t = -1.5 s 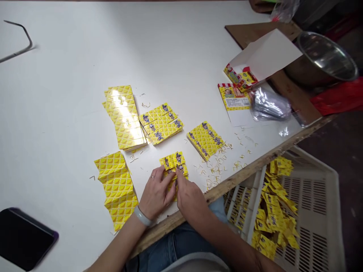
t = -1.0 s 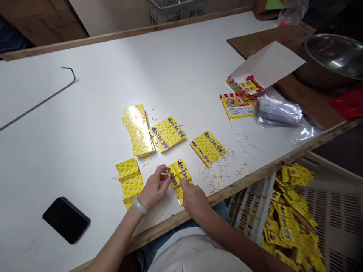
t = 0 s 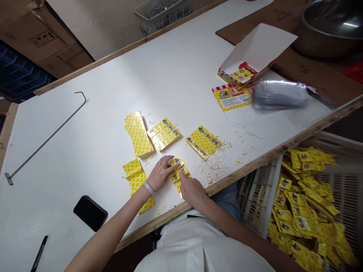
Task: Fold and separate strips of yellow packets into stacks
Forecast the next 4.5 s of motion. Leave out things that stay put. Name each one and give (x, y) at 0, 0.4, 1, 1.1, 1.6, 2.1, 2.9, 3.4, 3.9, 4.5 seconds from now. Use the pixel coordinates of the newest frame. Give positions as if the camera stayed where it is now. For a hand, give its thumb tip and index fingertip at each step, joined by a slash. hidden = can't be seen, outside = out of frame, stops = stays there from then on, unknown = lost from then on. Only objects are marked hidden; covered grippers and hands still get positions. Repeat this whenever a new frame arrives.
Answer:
yellow folded card assembly with cartoon print: (179, 174) (178, 176) (180, 177) (181, 177) (181, 176) (182, 177) (181, 180) (183, 182) (185, 182) (180, 186)
left hand: (170, 170)/(179, 166) (176, 184)/(181, 181) (175, 183)/(180, 179) (176, 184)/(181, 180) (176, 185)/(183, 182) (179, 190)/(181, 182) (179, 188)/(186, 183) (178, 185)/(179, 178) (179, 187)/(175, 179) (177, 187)/(174, 177)
right hand: (183, 183)/(180, 178) (183, 183)/(180, 175) (185, 185)/(180, 177) (184, 185)/(180, 178) (186, 191)/(184, 183) (186, 197)/(183, 189) (188, 186)/(187, 186) (188, 183)/(183, 181) (194, 184)/(190, 169) (193, 180)/(190, 169)

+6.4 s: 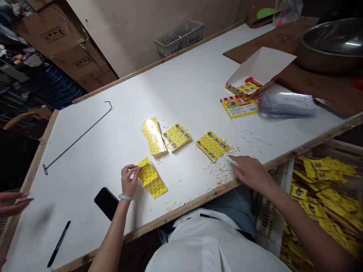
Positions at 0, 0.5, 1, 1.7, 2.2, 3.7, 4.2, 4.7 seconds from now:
pleated yellow patterned strip: (151, 178) (192, 175) (191, 174) (191, 176) (190, 172) (193, 175) (191, 178) (194, 184)
yellow slotted card with cartoon print: hidden hidden hidden hidden hidden hidden (208, 150) (192, 158)
left hand: (140, 169)/(141, 168) (188, 163)/(187, 161) (185, 162)/(185, 164) (186, 162)/(184, 162) (188, 178)/(189, 176) (193, 180)/(188, 177) (187, 180)/(189, 176) (181, 158)/(191, 146)
right hand: (232, 166)/(227, 158) (216, 151)/(217, 145) (189, 163)/(187, 161) (190, 153)/(190, 156) (196, 178)/(191, 172) unknown

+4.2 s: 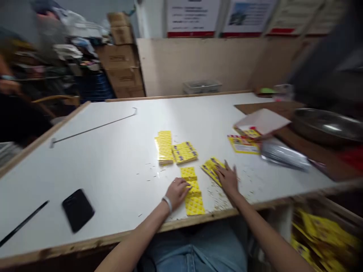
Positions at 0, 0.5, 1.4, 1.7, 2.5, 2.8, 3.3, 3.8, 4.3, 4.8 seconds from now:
yellow slotted card with cartoon print: (213, 170) (202, 166) (202, 166) (203, 173) (195, 179) (192, 181) (193, 181) stops
left hand: (190, 189)/(192, 187) (194, 162)/(203, 156) (200, 161)/(202, 156) (199, 163)/(206, 164) (189, 176)/(189, 179) (187, 177)/(187, 179) (189, 177)/(189, 178) (191, 195)/(189, 182) (190, 184)/(191, 185) (192, 184)/(191, 185)
right hand: (218, 171)/(215, 170) (203, 172)/(199, 168) (202, 166)/(202, 172) (204, 168)/(203, 171) (193, 172)/(194, 172) (190, 173)/(192, 169) (191, 173)/(194, 175) (193, 175)/(195, 177) (195, 178)/(195, 178) (195, 189)/(203, 179)

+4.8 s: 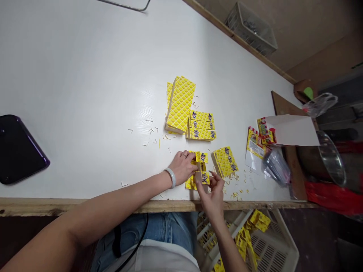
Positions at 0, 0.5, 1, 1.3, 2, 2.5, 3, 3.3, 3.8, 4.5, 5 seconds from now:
pleated yellow patterned strip: (193, 175) (193, 174) (192, 174) (192, 175) (201, 177) (202, 179) (201, 178) (203, 179) (203, 179) (205, 175) (220, 191)
yellow slotted card with cartoon print: (202, 168) (202, 169) (203, 169) (202, 170) (206, 174) (206, 176) (203, 174) (206, 176) (205, 177) (207, 173) (221, 188)
left hand: (196, 171)/(193, 170) (194, 172)/(193, 172) (194, 171)/(194, 171) (194, 171)/(193, 173) (199, 171)/(201, 170) (199, 178)/(202, 174) (194, 175)/(200, 176) (195, 176)/(204, 174) (195, 176)/(203, 174) (196, 187)/(205, 177) (205, 203)/(223, 195)
right hand: (200, 179)/(212, 171) (201, 183)/(202, 177) (199, 182)/(199, 177) (199, 182)/(199, 178) (210, 185)/(215, 169) (206, 179)/(208, 167) (205, 179)/(202, 175) (207, 180)/(203, 176) (203, 198)/(206, 176) (208, 190)/(208, 176) (222, 198)/(222, 185)

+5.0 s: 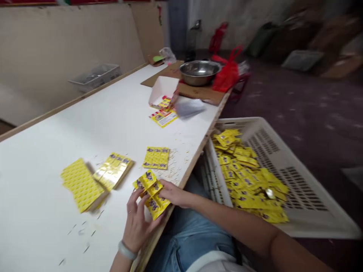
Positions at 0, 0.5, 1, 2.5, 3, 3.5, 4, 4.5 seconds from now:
pleated yellow patterned strip: (152, 195) (208, 173) (249, 157) hidden hidden hidden hidden hidden
yellow slotted card with cartoon print: (153, 191) (208, 170) (249, 155) hidden hidden hidden hidden hidden
flat yellow patterned strip: hidden hidden hidden (84, 185) (104, 182) (120, 192) (124, 194) (123, 187)

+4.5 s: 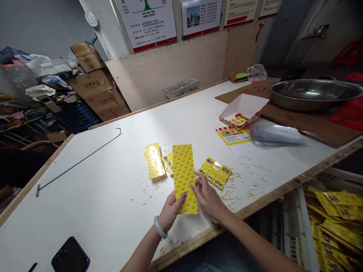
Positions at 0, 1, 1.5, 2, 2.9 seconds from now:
flat yellow patterned strip: (185, 179) (193, 183) (178, 181) (164, 177) (164, 183)
left hand: (186, 195)/(190, 191) (186, 198)/(192, 186) (167, 175)/(160, 162) (140, 201)/(147, 168) (163, 189)/(165, 173)
right hand: (193, 187)/(192, 175) (198, 196)/(193, 174) (182, 178)/(176, 171) (175, 202)/(159, 190) (171, 188)/(167, 171)

